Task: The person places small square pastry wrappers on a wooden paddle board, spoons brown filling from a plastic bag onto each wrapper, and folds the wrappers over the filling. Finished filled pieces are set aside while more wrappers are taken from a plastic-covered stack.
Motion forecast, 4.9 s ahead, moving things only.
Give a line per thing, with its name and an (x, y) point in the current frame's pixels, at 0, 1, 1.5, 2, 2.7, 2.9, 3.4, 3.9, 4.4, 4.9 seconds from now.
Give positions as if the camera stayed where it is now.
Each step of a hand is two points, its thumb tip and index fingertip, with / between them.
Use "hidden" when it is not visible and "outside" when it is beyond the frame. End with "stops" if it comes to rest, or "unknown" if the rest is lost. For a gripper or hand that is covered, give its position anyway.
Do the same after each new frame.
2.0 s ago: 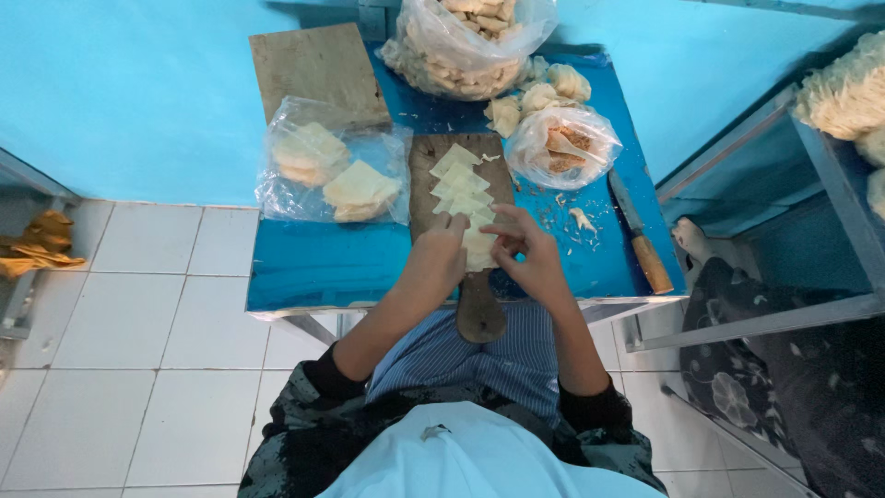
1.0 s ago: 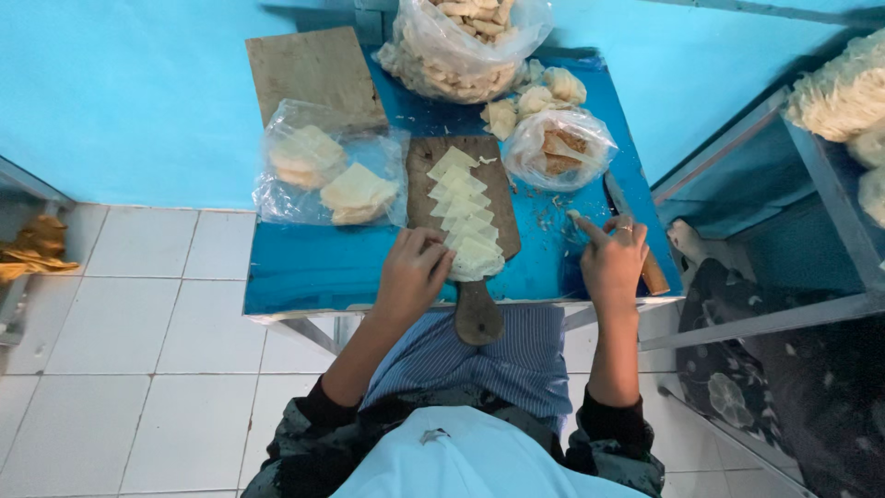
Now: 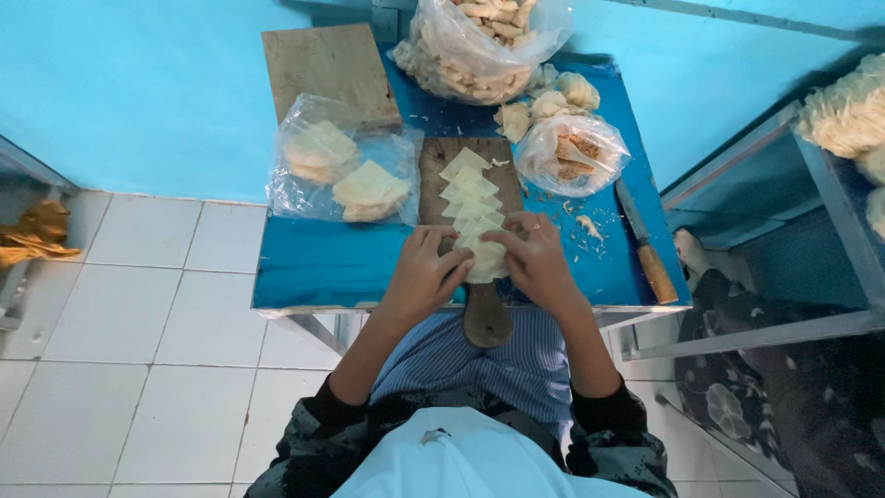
right hand: (510, 258)/(487, 237) (510, 236)/(481, 219) (509, 239)/(481, 223) (503, 224)/(475, 201) (501, 207)/(471, 186) (504, 202)/(477, 182) (496, 197)/(471, 170) (504, 182)/(477, 146) (496, 170)/(481, 150) (492, 178)/(473, 155)

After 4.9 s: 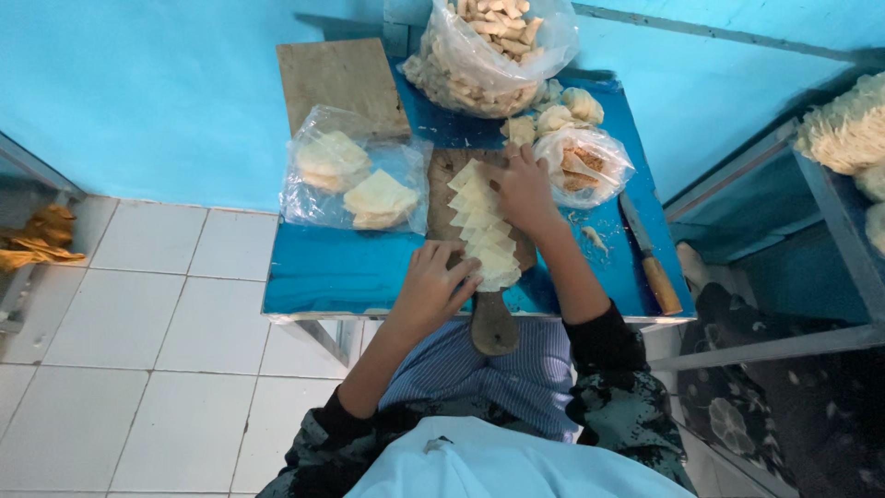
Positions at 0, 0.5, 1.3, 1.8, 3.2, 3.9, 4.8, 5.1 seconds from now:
small white plastic spoon: (585, 166) (588, 164) (588, 158) (588, 162) (504, 261) (591, 183) (586, 173) (586, 173)
left hand: (478, 281)/(476, 263) (472, 278)/(472, 261) (467, 275)/(465, 254) (461, 271)/(459, 244) (462, 275)/(462, 267) (462, 275)/(464, 265) (482, 279)/(481, 270) (480, 281)/(481, 269)
right hand: (496, 189)/(478, 166) (600, 157)/(604, 141) (600, 159)/(620, 143) (616, 165)/(642, 156) (539, 270)/(567, 257) (616, 187)/(637, 177) (495, 272)/(512, 261) (496, 284)/(503, 266)

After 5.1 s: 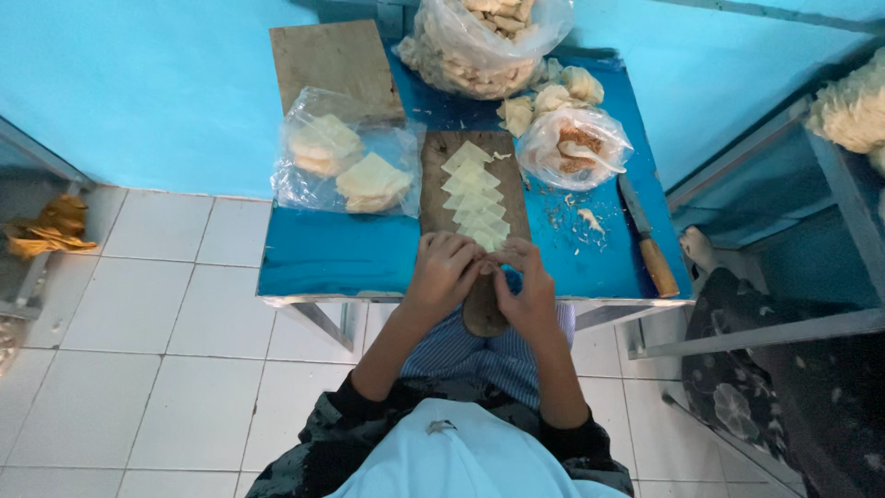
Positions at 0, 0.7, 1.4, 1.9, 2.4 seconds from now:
left hand: (479, 266)/(480, 254) (479, 265)/(478, 258) (478, 262)/(474, 256) (469, 250)/(470, 246) (469, 249)/(467, 243)
right hand: (495, 269)/(502, 251) (495, 258)/(508, 228) (492, 257)/(493, 222) (490, 246)/(488, 210) (486, 249)/(485, 221)

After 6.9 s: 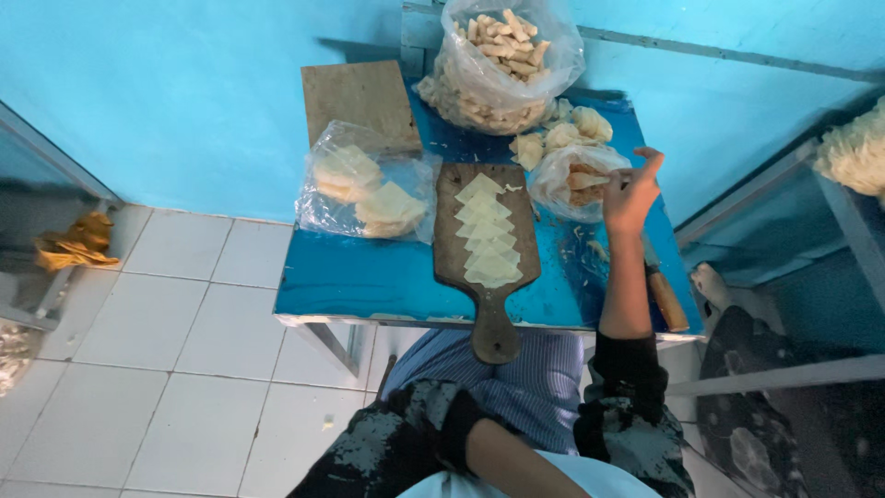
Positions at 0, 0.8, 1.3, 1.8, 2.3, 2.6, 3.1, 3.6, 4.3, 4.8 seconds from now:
small white plastic spoon: (592, 180) (594, 180) (606, 187) (604, 185) (517, 261) (509, 264) (515, 262) (604, 187) stops
left hand: outside (476, 286)/(466, 267) (470, 288)/(462, 271) (472, 278)/(464, 270) (476, 272)/(476, 254) (478, 272)/(477, 255) (479, 276)/(478, 257) (488, 277)/(491, 271) stops
right hand: (619, 174)/(639, 153) (622, 172)/(648, 157) (643, 182)/(670, 166) (642, 185)/(671, 172) (552, 255)/(576, 240) (542, 279)/(556, 273) (552, 280)/(561, 277) (597, 217)/(627, 183) (507, 277)/(526, 243) (502, 289)/(521, 258)

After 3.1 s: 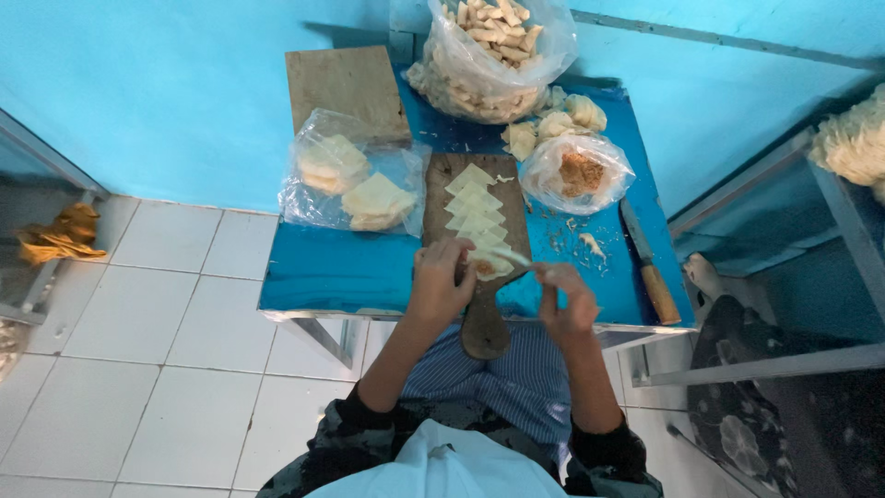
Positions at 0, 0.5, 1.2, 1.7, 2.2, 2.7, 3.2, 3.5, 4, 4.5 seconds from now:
small white plastic spoon: (507, 255) (597, 177) stops
left hand: (471, 268)/(471, 249) (481, 269)/(483, 263) (480, 272)/(484, 266) (481, 271)/(482, 265) (482, 272)/(479, 268) (477, 262)/(480, 259) (478, 266)/(477, 256) stops
right hand: (545, 271)/(554, 269) (591, 208)/(621, 173) (500, 268)/(519, 235) (494, 281)/(513, 249) (499, 265)/(514, 232) (494, 262)/(504, 218) (495, 268)/(494, 225) (497, 259)/(488, 216) (490, 259)/(486, 227) (486, 259)/(484, 224)

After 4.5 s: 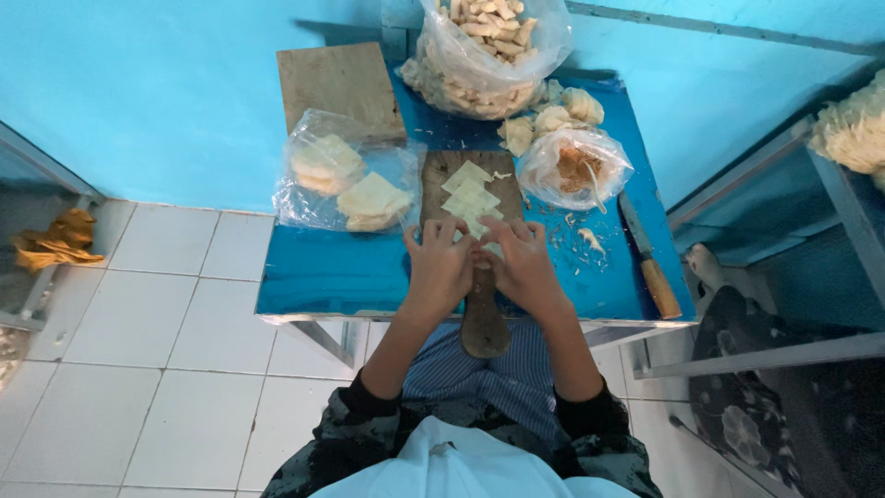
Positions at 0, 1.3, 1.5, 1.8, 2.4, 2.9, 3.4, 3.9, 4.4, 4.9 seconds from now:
small white plastic spoon: (593, 178) (593, 178) (593, 178) (587, 178) (580, 178) (592, 162) (589, 157) (600, 164) (517, 231) (501, 244)
square pastry wrapper: (481, 250) (498, 245) (535, 237) (594, 80) hidden hidden hidden hidden hidden hidden
left hand: (468, 259)/(472, 248) (496, 251)/(477, 211) (492, 251)/(472, 206) (476, 238)/(462, 208) (481, 244)/(466, 214) (480, 244)/(467, 216) (481, 245)/(468, 219) (461, 252)/(443, 236) (462, 257)/(454, 249) (471, 249)/(465, 240)
right hand: (485, 256)/(482, 221) (506, 249)/(521, 208) (535, 245)/(571, 206) (591, 101)/(635, 73) (578, 184)/(602, 160) (602, 164)/(625, 146) (590, 153)/(614, 142) (640, 159)/(664, 154) (553, 219)/(573, 205) (523, 257)/(532, 251)

